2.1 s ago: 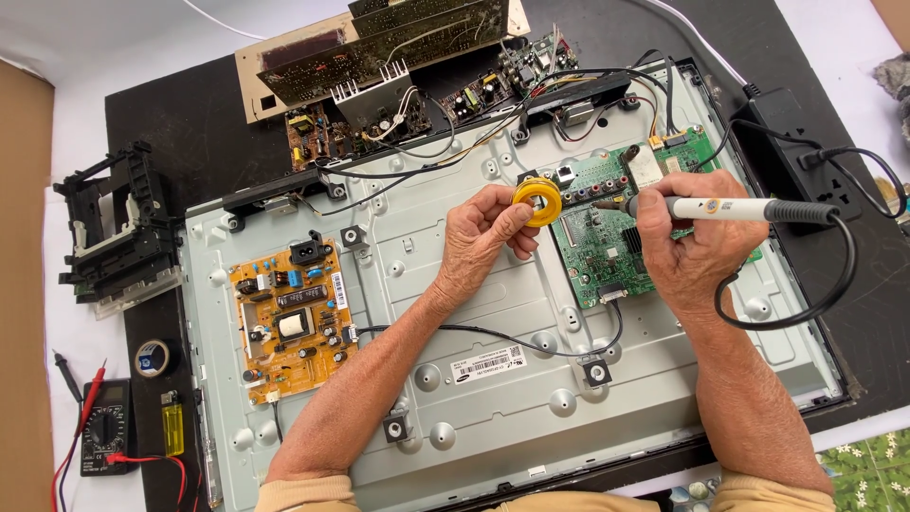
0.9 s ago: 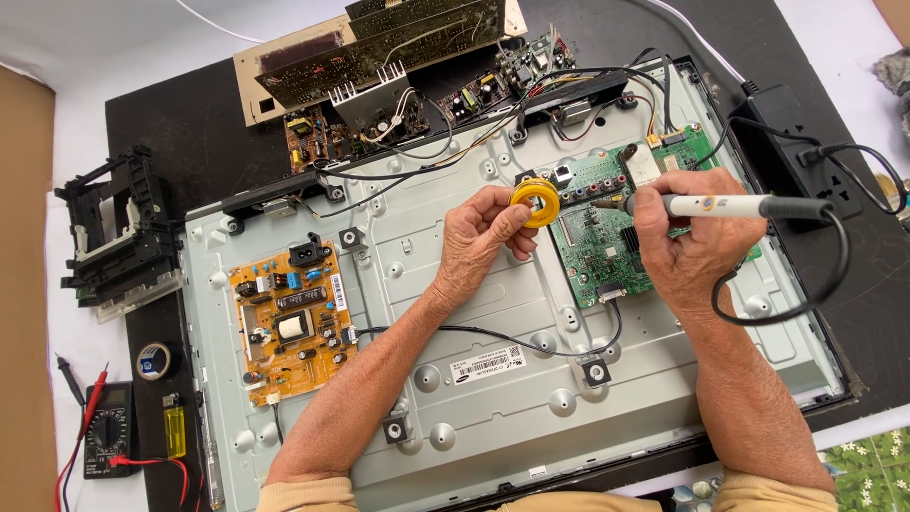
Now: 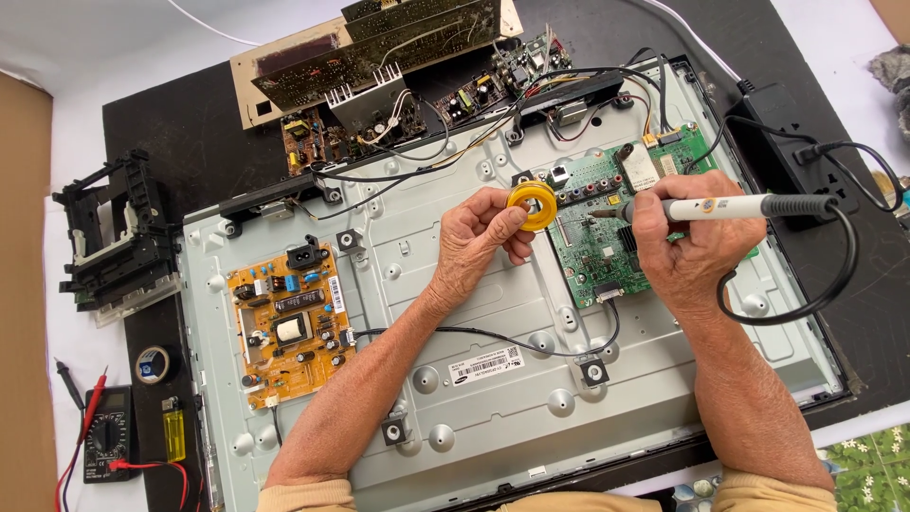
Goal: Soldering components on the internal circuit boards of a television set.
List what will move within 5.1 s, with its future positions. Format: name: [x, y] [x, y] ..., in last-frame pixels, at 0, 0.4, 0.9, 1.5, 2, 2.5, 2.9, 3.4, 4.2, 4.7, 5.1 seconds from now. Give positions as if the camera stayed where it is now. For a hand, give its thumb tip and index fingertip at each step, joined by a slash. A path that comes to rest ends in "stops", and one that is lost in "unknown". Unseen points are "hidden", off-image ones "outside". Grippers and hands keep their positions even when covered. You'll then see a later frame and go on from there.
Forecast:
white and grey soldering iron: [705, 209] [705, 211] [703, 211] [701, 209] [700, 210] [701, 210] [698, 208] [698, 208] [700, 211] [697, 206] [685, 201]

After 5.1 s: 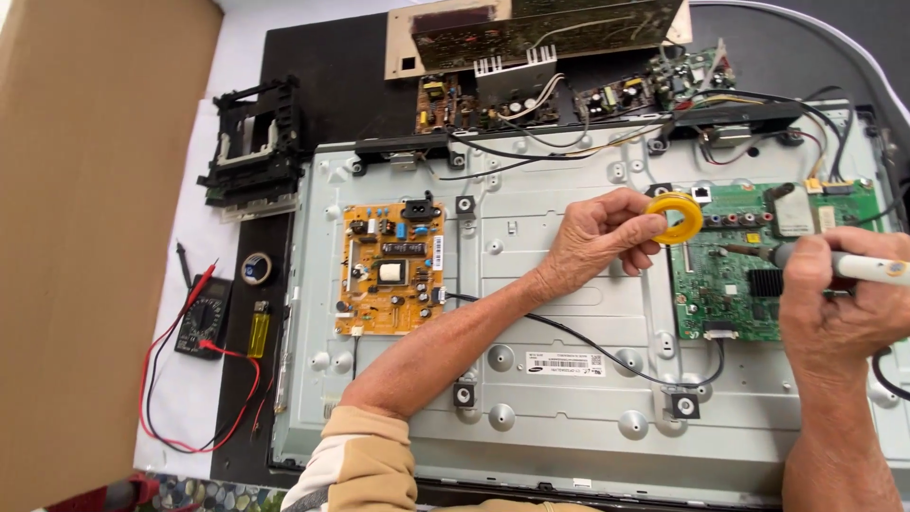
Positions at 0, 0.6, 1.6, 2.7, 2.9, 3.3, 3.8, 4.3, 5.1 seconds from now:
white and grey soldering iron: [853, 266] [844, 264] [882, 276] [876, 273] [878, 273] [876, 274] [876, 274] [879, 275] [872, 270]

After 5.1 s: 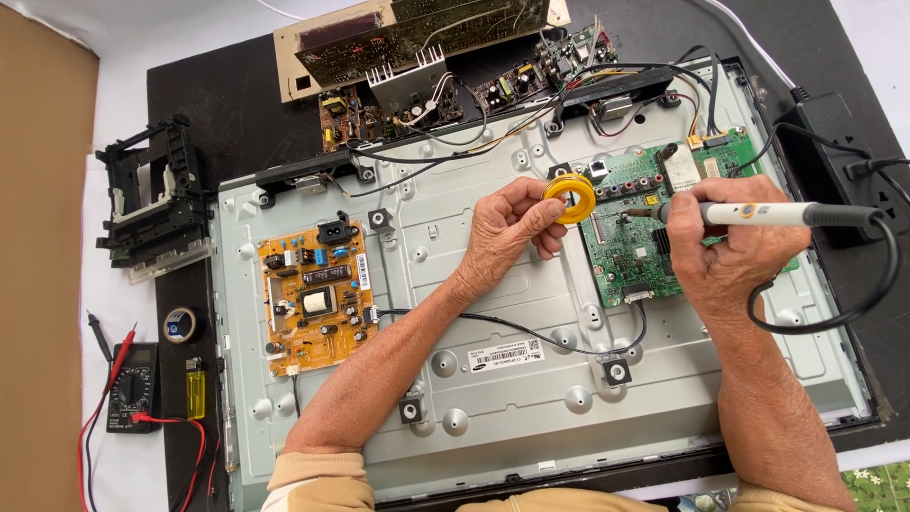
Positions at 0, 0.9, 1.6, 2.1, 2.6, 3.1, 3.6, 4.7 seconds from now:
white and grey soldering iron: [745, 213] [812, 227] [651, 254] [657, 306] [693, 327] [791, 309] [754, 270] [592, 317]
yellow solder wire spool: [570, 198] [556, 181] [533, 247] [533, 281] [526, 318] [428, 327] [528, 276] [529, 316]
left hand: [557, 206]/[562, 200] [543, 186]/[547, 184] [518, 266]/[528, 247] [515, 308]/[525, 284] [494, 338]/[504, 310] [417, 342]/[428, 320] [522, 288]/[529, 280] [531, 323]/[508, 313]
right hand: [693, 191]/[693, 201] [796, 200]/[771, 211] [633, 243]/[613, 240] [606, 261]/[607, 271] [623, 295]/[632, 305] [751, 276]/[752, 295] [657, 267]/[647, 266] [596, 278]/[574, 298]

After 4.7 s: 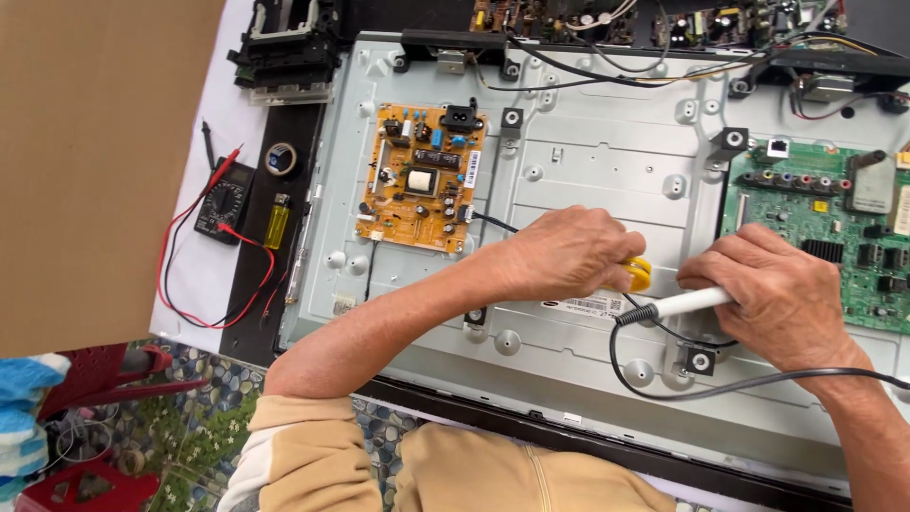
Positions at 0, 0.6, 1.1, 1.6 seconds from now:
white and grey soldering iron: [700, 300] [697, 274] [795, 279] hidden
yellow solder wire spool: [636, 273] hidden hidden [647, 232]
left hand: [635, 280]/[614, 261] [642, 249]/[629, 252] [619, 225]/[607, 234] [629, 282]/[600, 271]
right hand: [723, 263]/[690, 274] [725, 238]/[697, 254] [751, 229]/[758, 231] [823, 308]/[804, 299]

